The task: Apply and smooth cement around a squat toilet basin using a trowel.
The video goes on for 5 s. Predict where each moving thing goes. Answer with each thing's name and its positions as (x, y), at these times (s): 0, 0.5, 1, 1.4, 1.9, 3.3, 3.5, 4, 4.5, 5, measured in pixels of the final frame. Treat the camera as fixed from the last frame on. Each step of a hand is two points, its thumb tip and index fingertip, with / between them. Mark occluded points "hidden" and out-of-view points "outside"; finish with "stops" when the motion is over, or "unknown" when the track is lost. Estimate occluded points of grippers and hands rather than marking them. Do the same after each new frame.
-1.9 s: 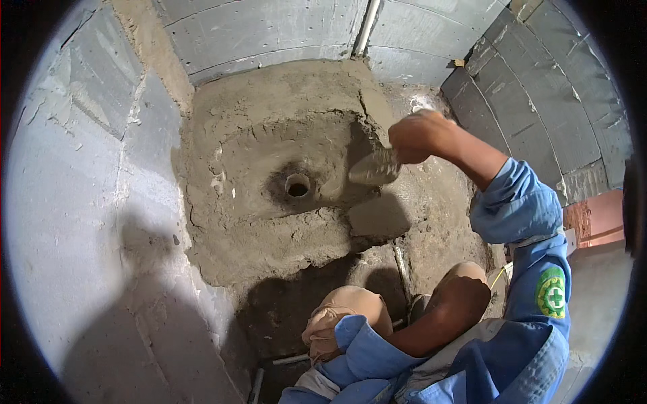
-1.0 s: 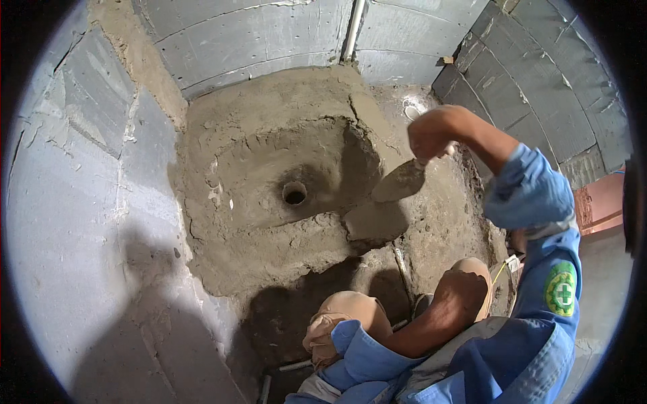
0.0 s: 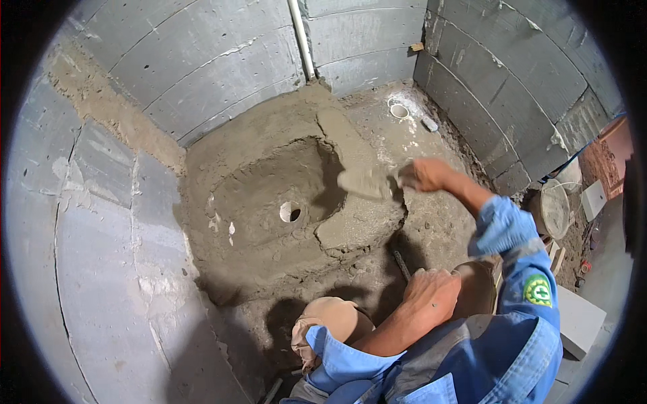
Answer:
steel trowel with wooden handle: (382, 184) (533, 276) (499, 313) (516, 318) (423, 235) (358, 236) (367, 237) (330, 244) (346, 210) (309, 205)
left hand: (449, 294)/(444, 289) (458, 311)/(452, 296) (474, 306)/(469, 278) (457, 287)/(444, 272) (463, 323)/(455, 324) (419, 356)/(412, 353) (420, 358)/(414, 356) (415, 358)/(408, 355) (419, 357)/(419, 354) (414, 333)/(409, 328)
right hand: (402, 184)/(405, 179) (528, 304)/(541, 294) (494, 325)/(497, 325) (504, 336)/(511, 331) (450, 255)/(439, 238) (372, 246)/(377, 243) (383, 238)/(385, 248) (349, 253)/(351, 245) (367, 205)/(376, 199) (302, 193)/(319, 189)

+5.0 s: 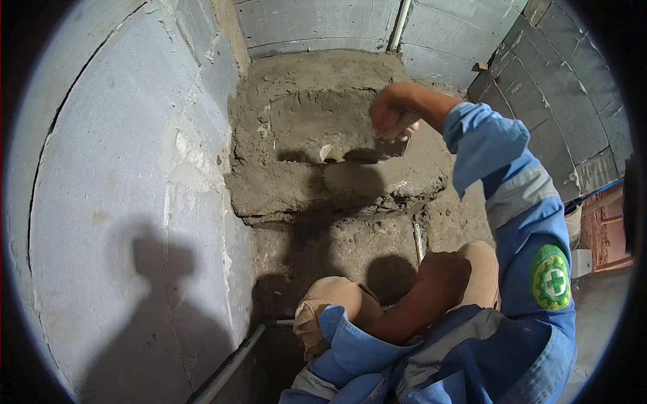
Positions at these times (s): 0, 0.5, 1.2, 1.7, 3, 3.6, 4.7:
steel trowel with wooden handle: (384, 149) (394, 150) (503, 214) (495, 327) (394, 173) (366, 186) (357, 186)
left hand: (454, 281)/(450, 277) (449, 280)/(450, 277) (465, 295)/(461, 279) (479, 297)/(481, 273) (515, 286)/(509, 273) (503, 277)/(502, 265) (519, 265)/(509, 253)
right hand: (383, 137)/(398, 139) (395, 139)/(412, 136) (510, 237)/(518, 234) (500, 335)/(501, 337) (426, 198)/(422, 185) (380, 191)/(379, 200) (378, 195)/(384, 194)

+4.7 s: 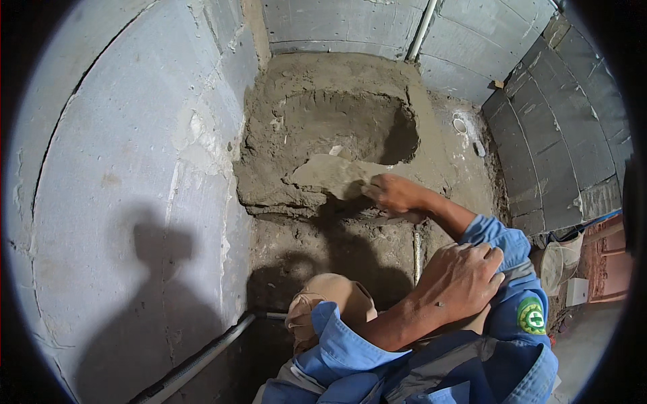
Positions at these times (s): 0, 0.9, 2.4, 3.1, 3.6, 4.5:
steel trowel with wooden handle: (352, 184) (388, 162) (462, 173) (479, 343) (483, 337) (317, 174)
left hand: (500, 275)/(491, 262) (487, 273)/(482, 262) (467, 280)/(466, 264) (458, 280)/(466, 257) (457, 271)/(460, 249) (509, 303)/(489, 287)
right hand: (370, 194)/(378, 195) (403, 178)/(404, 171) (478, 210)/(481, 196) (479, 347)/(483, 350) (475, 353)/(474, 354) (349, 204)/(349, 180)

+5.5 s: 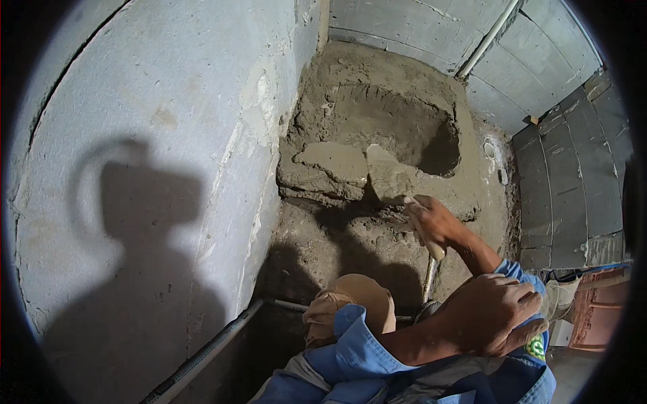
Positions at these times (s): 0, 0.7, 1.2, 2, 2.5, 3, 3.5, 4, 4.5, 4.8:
steel trowel with wooden handle: (401, 192) (380, 198) (333, 194) (371, 190) (488, 219) (477, 216) (496, 360) (469, 358) (504, 319) (478, 218)
left hand: (538, 327)/(527, 305) (534, 329)/(524, 309) (531, 318)/(521, 306) (526, 297)/(521, 289) (518, 305)/(513, 293) (507, 293)/(502, 282) (490, 301)/(497, 287) (489, 293)/(495, 277) (520, 314)/(519, 303) (531, 322)/(525, 304)
right hand: (402, 208)/(402, 213) (383, 215)/(381, 213) (343, 213)/(344, 208) (381, 211)/(382, 207) (486, 232)/(480, 236) (477, 235)/(474, 236) (488, 375)/(490, 377) (460, 366)/(460, 366) (503, 334)/(504, 320) (493, 260)/(487, 250)

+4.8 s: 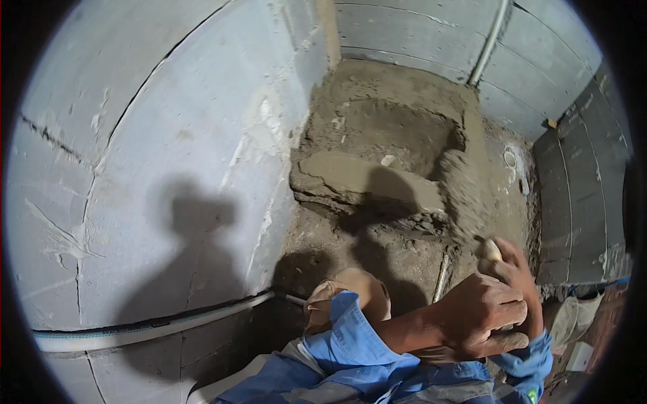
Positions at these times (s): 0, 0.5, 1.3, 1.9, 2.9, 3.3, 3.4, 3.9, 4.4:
steel trowel with wooden handle: (475, 222) (353, 157) (345, 131) (340, 161) (339, 165) (342, 142) (342, 137) (343, 135) (377, 149)
left hand: (517, 340)/(512, 317) (497, 305)/(484, 287) (484, 297)/(476, 278) (473, 289)/(466, 278) (472, 287)/(471, 270) (470, 283)/(467, 268) (468, 284)/(467, 266) (473, 285)/(463, 269) (481, 297)/(473, 271)
right hand: (489, 268)/(486, 258) (371, 194)/(376, 172) (354, 138)/(369, 133) (370, 166)/(358, 157) (364, 165)/(369, 169) (360, 148)/(363, 139) (361, 142)/(363, 132) (355, 135)/(365, 144) (396, 145)/(396, 158)

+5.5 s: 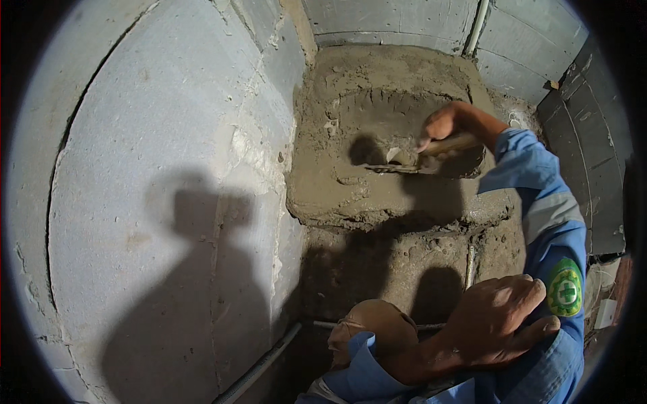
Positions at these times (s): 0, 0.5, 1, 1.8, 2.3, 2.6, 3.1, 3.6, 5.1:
steel trowel with wooden handle: (409, 165) (373, 182) (410, 216) (329, 206) (334, 125) (353, 115) (348, 143) (345, 124) (350, 240)
left hand: (552, 323)/(534, 295) (555, 328)/(544, 296) (550, 364)/(542, 328) (527, 390)/(530, 339) (512, 394)/(518, 347) (520, 373)/(520, 336) (533, 334)/(525, 303) (525, 311)/(516, 277) (538, 351)/(532, 309)
right hand: (429, 152)/(426, 157) (402, 186)/(401, 184) (410, 245)/(415, 238) (334, 232)/(330, 231) (324, 160)/(329, 152) (361, 119)/(364, 129) (373, 141)/(371, 137) (369, 128)/(369, 132) (364, 267)/(371, 247)

